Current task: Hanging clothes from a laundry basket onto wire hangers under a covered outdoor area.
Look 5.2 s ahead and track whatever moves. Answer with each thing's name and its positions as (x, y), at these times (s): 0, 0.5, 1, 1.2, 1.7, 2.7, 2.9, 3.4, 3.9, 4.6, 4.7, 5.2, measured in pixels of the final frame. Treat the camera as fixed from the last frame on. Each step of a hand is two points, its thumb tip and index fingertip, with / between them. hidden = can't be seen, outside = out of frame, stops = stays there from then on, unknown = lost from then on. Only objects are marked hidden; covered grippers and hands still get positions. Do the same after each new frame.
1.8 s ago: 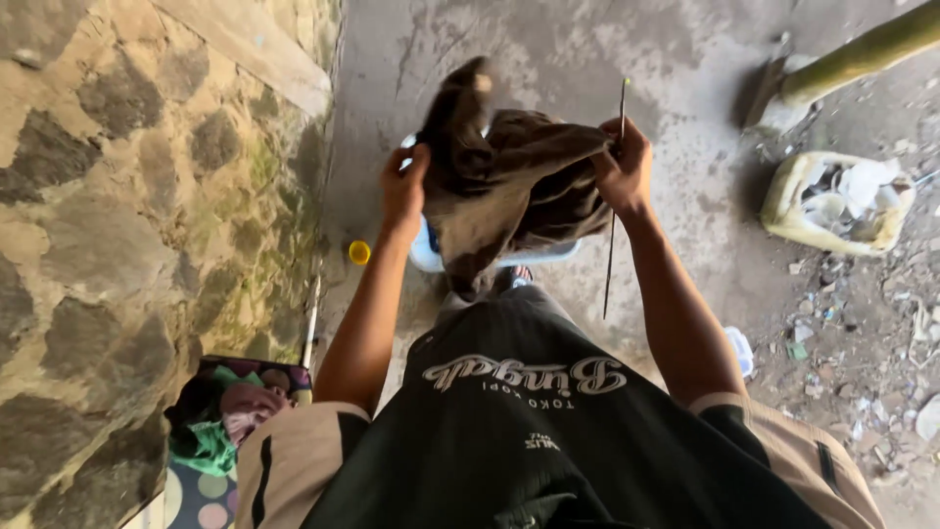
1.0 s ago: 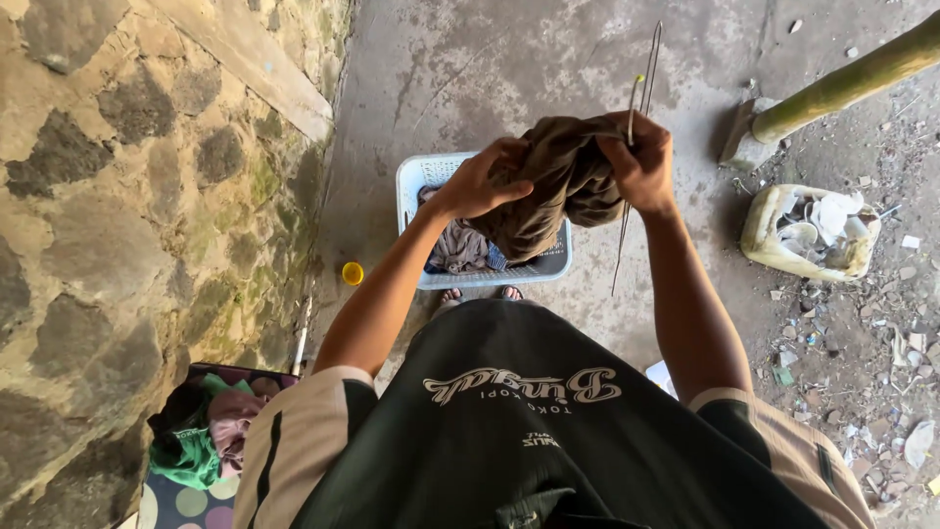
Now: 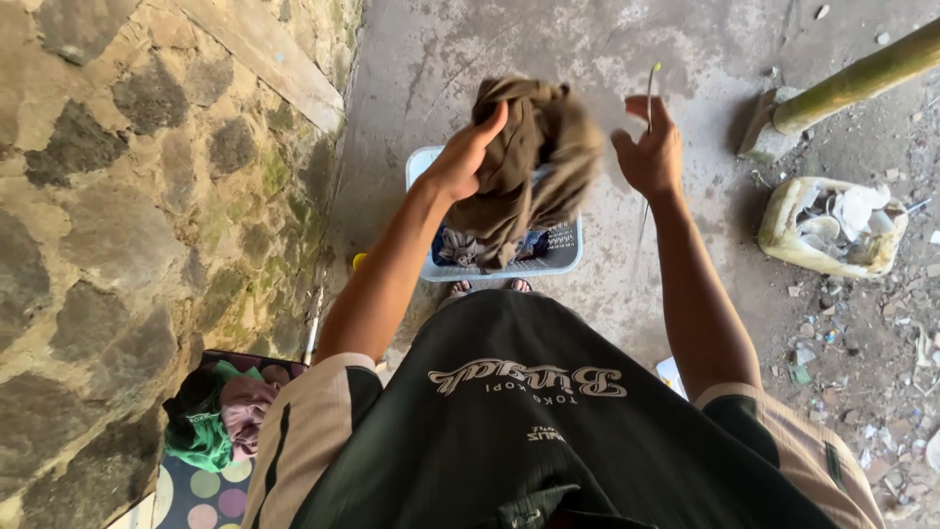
brown trousers: (529, 165) (479, 147) (523, 161) (538, 160) (529, 164) (466, 159) (465, 159) (455, 191) (448, 230) (449, 204) (447, 196) (422, 186)
wire hanger with yellow tip: (648, 162) (545, 132) (613, 124) (637, 108) (643, 139) (549, 140) (547, 148) (511, 197) (501, 232) (461, 203) (461, 186) (469, 159)
left hand: (505, 110)/(532, 126) (531, 116)/(526, 85) (444, 153)/(412, 144) (431, 160)/(426, 148) (437, 107)/(432, 99) (398, 100)/(398, 86) (409, 101)/(413, 87) (407, 173)/(402, 156) (430, 236)/(366, 214) (406, 187)/(396, 205) (414, 182)/(398, 200) (380, 167)/(383, 175)
right hand: (613, 138)/(624, 107) (510, 173)/(550, 126) (599, 125)/(589, 100) (643, 112)/(640, 84) (642, 141)/(642, 114) (583, 154)/(577, 154) (576, 163)/(569, 162) (542, 211)/(534, 213) (519, 238)/(512, 237) (517, 225)/(545, 212) (502, 226)/(524, 217) (453, 231)/(465, 219)

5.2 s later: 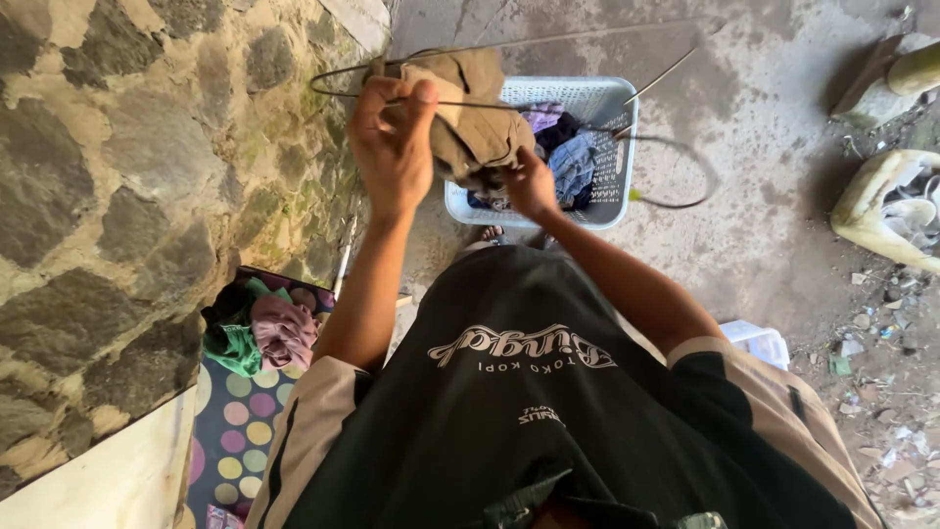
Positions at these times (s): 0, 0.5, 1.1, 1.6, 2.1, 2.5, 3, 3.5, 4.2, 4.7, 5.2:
brown trousers: (467, 118) (483, 154) (486, 129) (487, 136) (509, 157) (527, 156) (525, 156) (539, 156) (560, 148) (557, 143) (614, 139)
wire hanger with yellow tip: (521, 88) (464, 81) (452, 52) (423, 74) (494, 167) (506, 166) (504, 157) (526, 168) (569, 148) (564, 139) (667, 56)
left hand: (420, 89)/(423, 99) (352, 86)/(359, 106) (337, 81)/(348, 104) (298, 94)/(311, 112) (363, 116)/(347, 150) (363, 111)/(357, 156) (357, 117)/(355, 160) (390, 123)/(383, 165) (453, 121)/(445, 162) (461, 68)/(436, 120) (536, 27)/outside
right hand: (496, 171)/(510, 159) (580, 121)/(577, 118) (623, 129)/(638, 121) (646, 119)/(637, 107) (666, 127)/(678, 107) (688, 122)/(695, 109) (685, 133)/(688, 111) (688, 122)/(692, 107) (669, 116)/(677, 92) (666, 124)/(666, 123) (781, 119)/(788, 151)

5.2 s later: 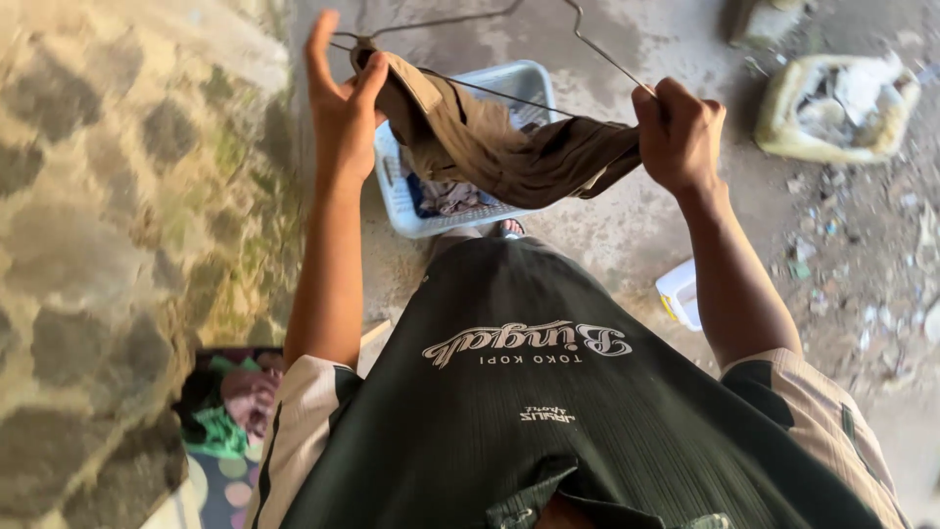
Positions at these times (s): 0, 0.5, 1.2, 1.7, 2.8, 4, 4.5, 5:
brown trousers: (499, 147) (565, 189) (657, 396) outside outside outside outside outside
wire hanger with yellow tip: (521, 59) (680, 141) outside outside hidden hidden hidden hidden
left hand: (388, 64)/(352, 22) (550, 54)/outside (784, 373)/(830, 311) outside unknown
right hand: (644, 89)/(660, 116) (736, 271)/(723, 317) outside outside unknown

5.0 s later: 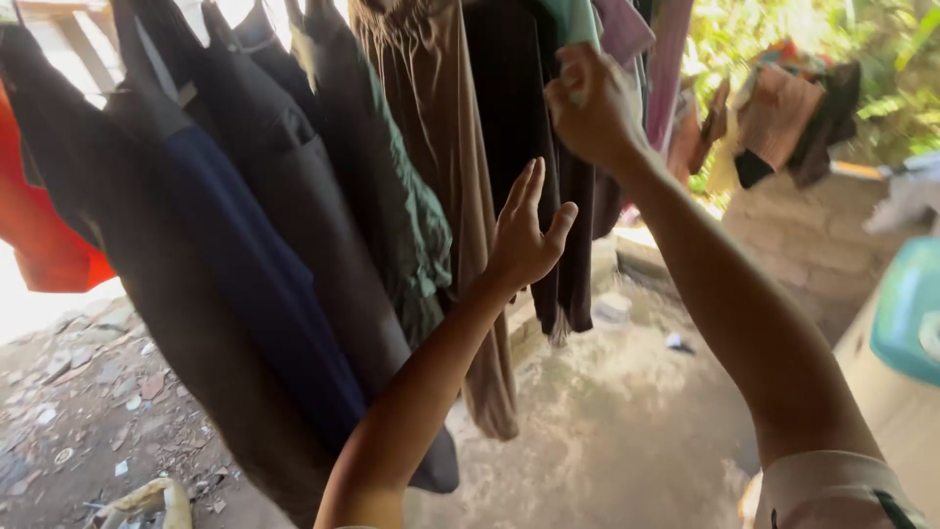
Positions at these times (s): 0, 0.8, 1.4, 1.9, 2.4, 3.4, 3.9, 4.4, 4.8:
left hand: (572, 209)/(536, 158) (533, 78)/(485, 67) (510, 141)/(479, 121) (211, 289)/(162, 277) (121, 399)/(125, 382) (126, 308)/(134, 306) (182, 261)/(193, 255) (172, 203)/(172, 193) (203, 139)/(200, 119)
right hand: (553, 92)/(559, 62) outside outside (216, 213)/(191, 184) outside (171, 141)/(216, 101) (265, 133)/(293, 119) (257, 169)/(266, 174) (269, 118)/(277, 94)

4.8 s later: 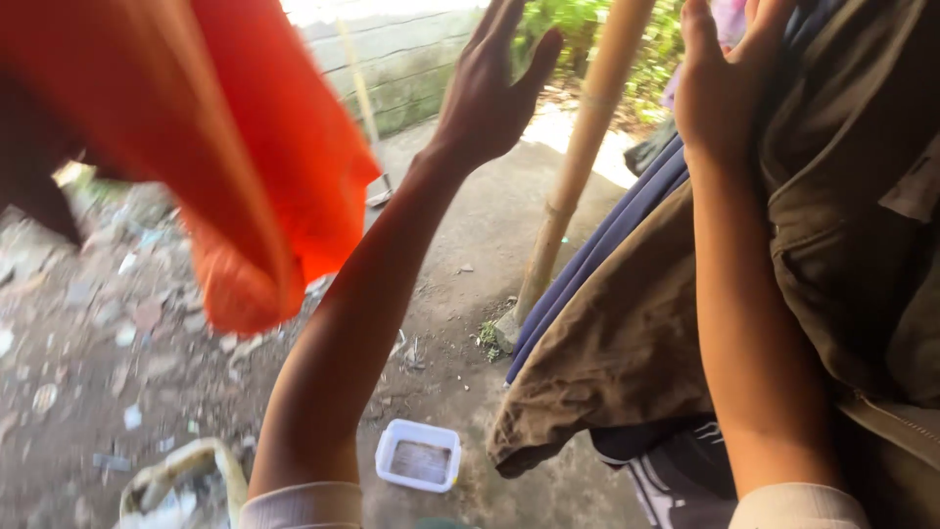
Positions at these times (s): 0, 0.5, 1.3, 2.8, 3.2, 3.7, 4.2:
left hand: (558, 39)/outside (530, 88)/(516, 31) (513, 108)/(505, 65) outside outside outside outside
right hand: (689, 12)/outside (710, 43)/outside outside outside outside outside outside

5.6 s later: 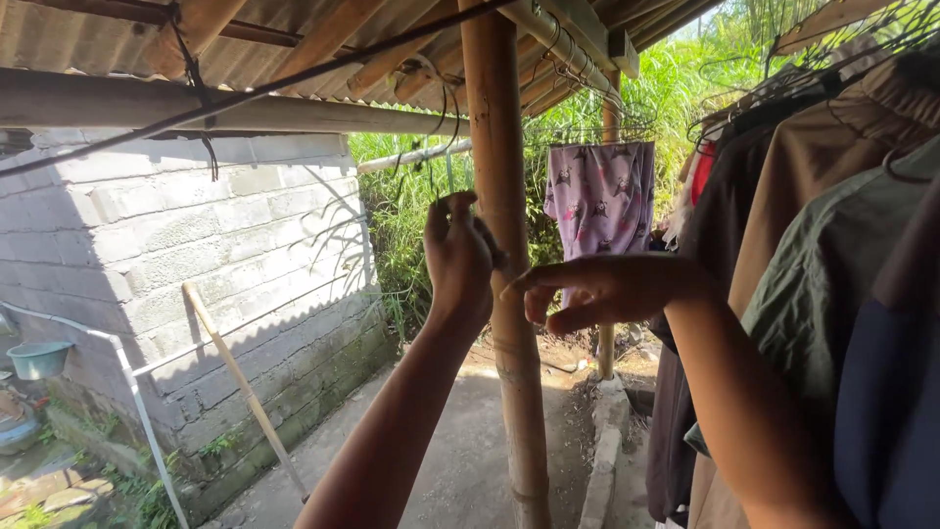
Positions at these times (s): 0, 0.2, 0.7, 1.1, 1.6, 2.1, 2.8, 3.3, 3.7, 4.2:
bunch of dark wire hangers: (463, 220) (483, 325) (600, 259) (564, 261) (566, 242) (575, 187) (553, 198) (530, 229) (548, 230) (520, 243)
single wire hanger: hidden hidden (583, 114) (583, 114) (583, 114) (583, 114) (563, 100) (587, 104) (590, 94) (596, 92)
left hand: (460, 198)/(475, 194) (471, 253)/(478, 247) (606, 212)/(616, 211) (593, 223)/(609, 224) (586, 195)/(600, 197) (597, 130)/(610, 128) (583, 139)/(595, 149) (566, 171)/(581, 181) (568, 187)/(578, 195) (550, 201)/(561, 210)
right hand: (550, 301)/(514, 273) (534, 225)/(533, 199) (641, 168)/(667, 120) (625, 109)/(665, 72) (596, 113)/(643, 66) (594, 124)/(627, 93) (590, 121)/(597, 128) (652, 97)/(654, 106) (624, 127)/(620, 138) (628, 120)/(623, 138)

